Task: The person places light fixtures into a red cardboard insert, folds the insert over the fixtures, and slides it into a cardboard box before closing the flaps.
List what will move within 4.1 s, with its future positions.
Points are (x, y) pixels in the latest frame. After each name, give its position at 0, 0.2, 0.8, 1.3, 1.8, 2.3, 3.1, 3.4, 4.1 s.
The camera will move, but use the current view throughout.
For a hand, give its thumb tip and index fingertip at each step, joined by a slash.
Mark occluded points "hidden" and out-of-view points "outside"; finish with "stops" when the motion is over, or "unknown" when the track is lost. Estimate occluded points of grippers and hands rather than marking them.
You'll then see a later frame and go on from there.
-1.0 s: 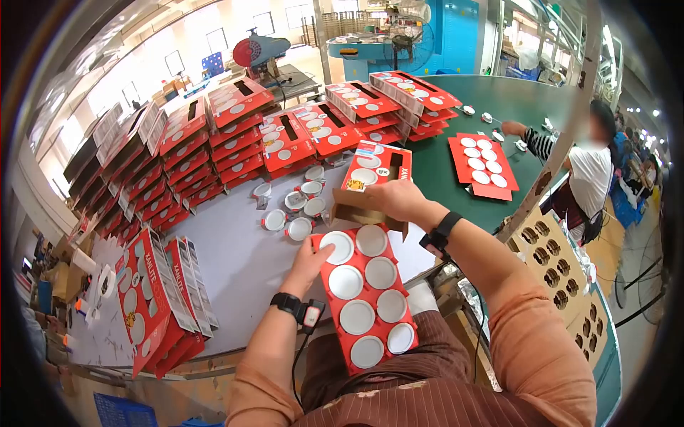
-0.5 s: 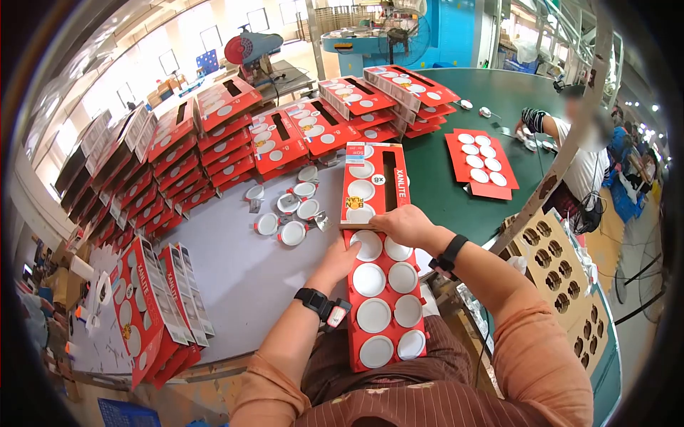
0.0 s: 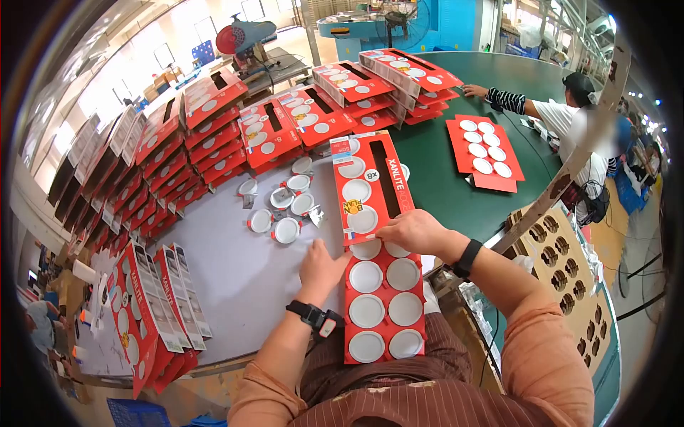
red cardboard insert with eight white lights: (385, 295) (385, 295) (374, 292) (380, 303) (377, 306) (376, 303) (338, 300) (332, 310) (319, 321)
red Xanlite cardboard box: (370, 186) (367, 183) (355, 196) (364, 215) (366, 214) (366, 214) (345, 207) (349, 217) (349, 232)
left hand: (348, 248)/(333, 246) (358, 242)/(358, 227) (343, 248)/(348, 238) (351, 276)/(347, 264) (351, 281)/(340, 282) (350, 316)/(341, 320) (309, 323)/(309, 318) (298, 328)/(296, 321) (291, 326)/(287, 313)
right hand: (391, 239)/(380, 233) (410, 235)/(406, 220) (401, 242)/(403, 262) (400, 287)/(412, 292) (397, 286)/(407, 294) (395, 306)/(405, 297) (363, 231)/(372, 221) (366, 232)/(375, 228) (372, 179)/(379, 176)

